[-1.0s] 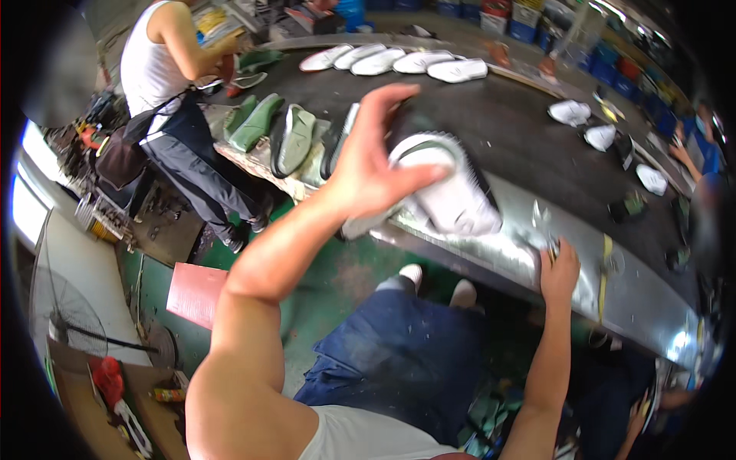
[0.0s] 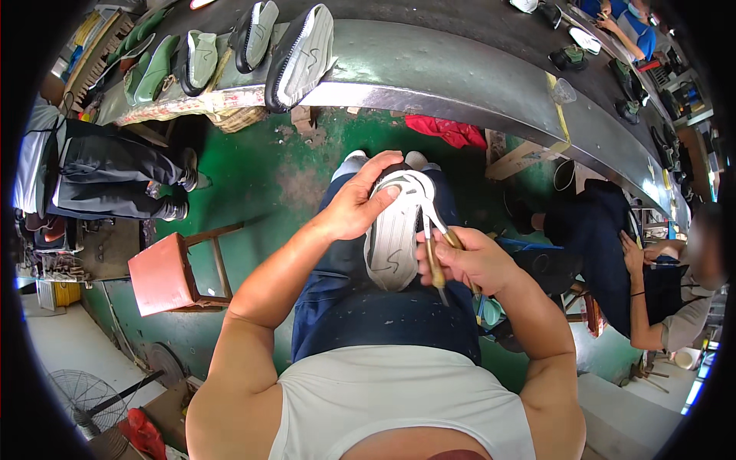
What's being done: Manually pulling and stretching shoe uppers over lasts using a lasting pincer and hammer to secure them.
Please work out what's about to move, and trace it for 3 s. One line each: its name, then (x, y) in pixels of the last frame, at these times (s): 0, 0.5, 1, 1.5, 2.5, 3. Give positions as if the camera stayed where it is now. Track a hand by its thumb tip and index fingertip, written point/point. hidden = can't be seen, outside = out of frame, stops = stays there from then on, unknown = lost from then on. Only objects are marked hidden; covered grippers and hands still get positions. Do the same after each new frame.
black shoe upper on a green last with white insole: (396, 230) (387, 222) (393, 220) (388, 215) (419, 255) (439, 204)
metal lasting pincer: (435, 233) (423, 206) (430, 196) (421, 191) (466, 231) (493, 162)
left hand: (394, 191)/(402, 159) (386, 176)/(387, 153) (394, 176)/(397, 155) (392, 157)/(393, 150) (422, 302)/(430, 279) (425, 234)/(420, 184)
right hand: (435, 246)/(419, 244) (423, 225)/(422, 211) (428, 220)/(426, 217) (428, 217)/(430, 208) (435, 252)/(436, 216) (480, 177)/(470, 171)

